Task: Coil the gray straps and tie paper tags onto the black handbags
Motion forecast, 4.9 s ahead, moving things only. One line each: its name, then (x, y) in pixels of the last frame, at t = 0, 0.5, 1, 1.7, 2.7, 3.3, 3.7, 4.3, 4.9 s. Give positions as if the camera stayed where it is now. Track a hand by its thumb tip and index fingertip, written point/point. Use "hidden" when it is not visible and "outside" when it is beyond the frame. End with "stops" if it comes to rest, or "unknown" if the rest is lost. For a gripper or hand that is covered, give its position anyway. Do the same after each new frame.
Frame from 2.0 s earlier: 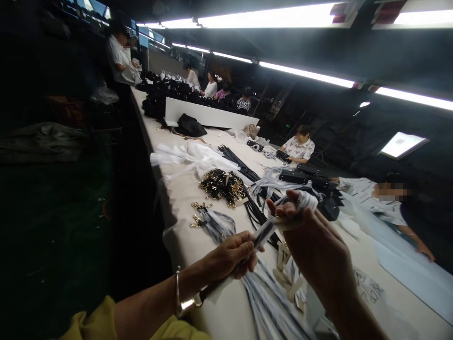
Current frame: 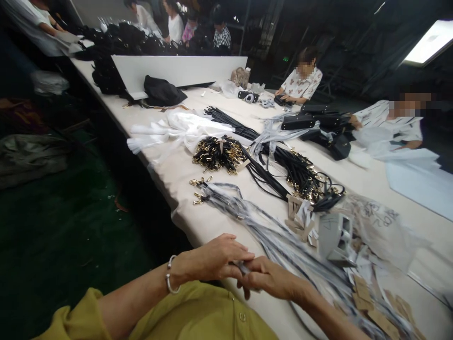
gray sleeved strap with gold clasps: (243, 268) (236, 238) (239, 237) (238, 235) (240, 232) (244, 226) (259, 216) (274, 222) (272, 225)
small paper tag strip: hidden hidden hidden hidden hidden (305, 230) (315, 222) (279, 247) (274, 241)
left hand: (248, 282)/(261, 268) (231, 248)/(233, 245) (234, 245)/(237, 245) (233, 240)/(233, 243) (236, 237)/(237, 241) (243, 235)/(242, 235) (255, 217)/(249, 217) (276, 233)/(269, 226) (271, 227)/(261, 224)
right hand: (242, 280)/(240, 293) (242, 247)/(238, 249) (239, 249)/(237, 246) (239, 246)/(238, 251) (303, 224)/(306, 224) (307, 229)/(308, 231) (314, 230)/(310, 223) (275, 226)/(264, 230) (279, 237)/(264, 231)

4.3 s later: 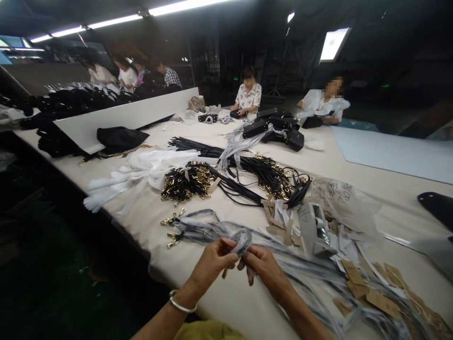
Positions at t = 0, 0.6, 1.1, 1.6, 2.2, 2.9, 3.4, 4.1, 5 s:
gray sleeved strap with gold clasps: (241, 244) (240, 247) (243, 250) (245, 251) (245, 255) (244, 260) (248, 253) (249, 260) (248, 249)
small paper tag strip: (249, 272) (244, 266) (237, 260) (240, 256) (241, 259) (242, 262) (244, 262) (249, 270) (242, 243)
left hand: (241, 258)/(237, 249) (236, 252)/(230, 250) (241, 258)/(232, 257) (237, 256)/(235, 264) (234, 264)/(243, 251) (244, 255)/(240, 256) (245, 255)/(242, 254) (251, 265)/(248, 265) (246, 242)/(242, 245)
right hand: (239, 249)/(234, 257) (247, 259)/(236, 256) (241, 257)/(241, 265) (246, 255)/(246, 263) (243, 261)/(236, 261) (245, 263)/(242, 265) (243, 254)/(246, 264) (246, 274)/(251, 273) (318, 238)/(316, 241)

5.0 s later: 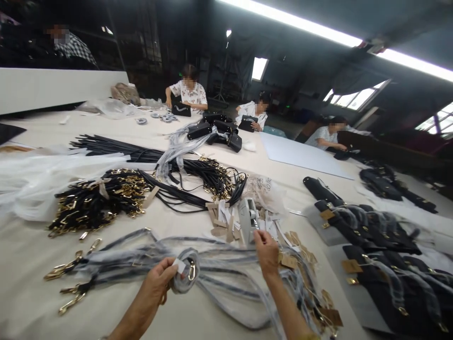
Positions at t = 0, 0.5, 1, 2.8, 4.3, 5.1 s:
gray sleeved strap with gold clasps: (185, 270) (187, 270) (196, 269) hidden hidden hidden
small paper tag strip: (179, 265) (180, 266) (189, 264) hidden hidden hidden
gray sleeved strap with gold clasps: hidden hidden hidden hidden (226, 251) outside
left hand: (182, 263)/(180, 267) (182, 265)/(181, 267) (191, 264)/(190, 265) (113, 284)/(121, 279) unknown
right hand: (250, 232)/(249, 234) (259, 229)/(258, 230) unknown

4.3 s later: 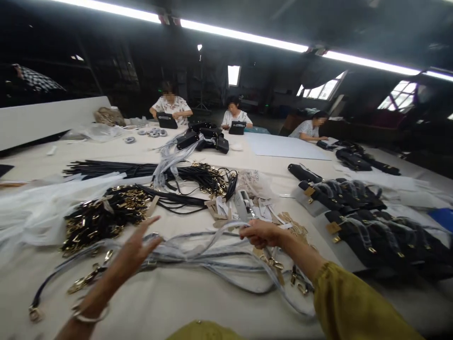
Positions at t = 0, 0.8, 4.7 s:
gray sleeved strap with gold clasps: (225, 230) (266, 292) outside
right hand: (238, 234)/(243, 239) (291, 313)/(286, 333) outside

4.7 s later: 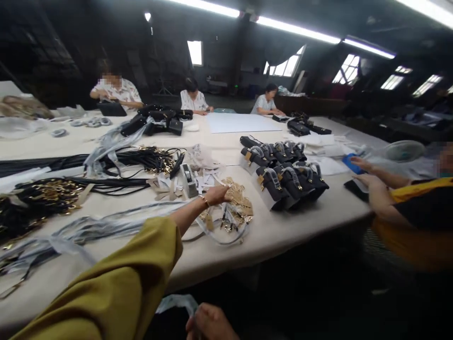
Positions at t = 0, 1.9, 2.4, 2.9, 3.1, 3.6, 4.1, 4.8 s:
gray sleeved strap with gold clasps: (180, 302) hidden hidden hidden outside outside outside (58, 259)

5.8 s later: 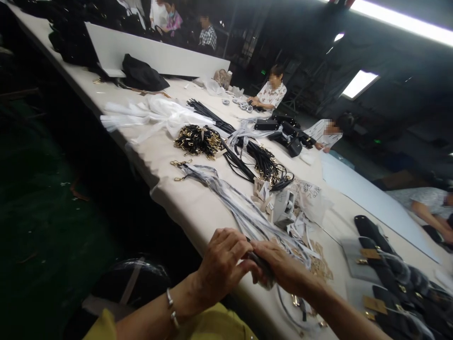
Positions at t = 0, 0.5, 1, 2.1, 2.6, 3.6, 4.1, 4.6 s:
gray sleeved strap with gold clasps: (260, 263) (253, 268) (217, 249) (147, 219) (191, 205) (206, 206) (223, 209) (225, 202)
left hand: (253, 259)/(250, 254) (239, 255)/(241, 257) (198, 219)/(206, 210) (146, 216)/(160, 209) (190, 218)/(194, 221) (194, 220)/(206, 230) (198, 234)/(200, 237) (208, 223)/(217, 231)
right hand: (253, 241)/(255, 271) (250, 239)/(248, 279) (208, 273)/(231, 271) (125, 224)/(144, 228) (215, 199)/(201, 202) (220, 188)/(204, 190) (222, 219)/(225, 222) (236, 192)/(216, 194)

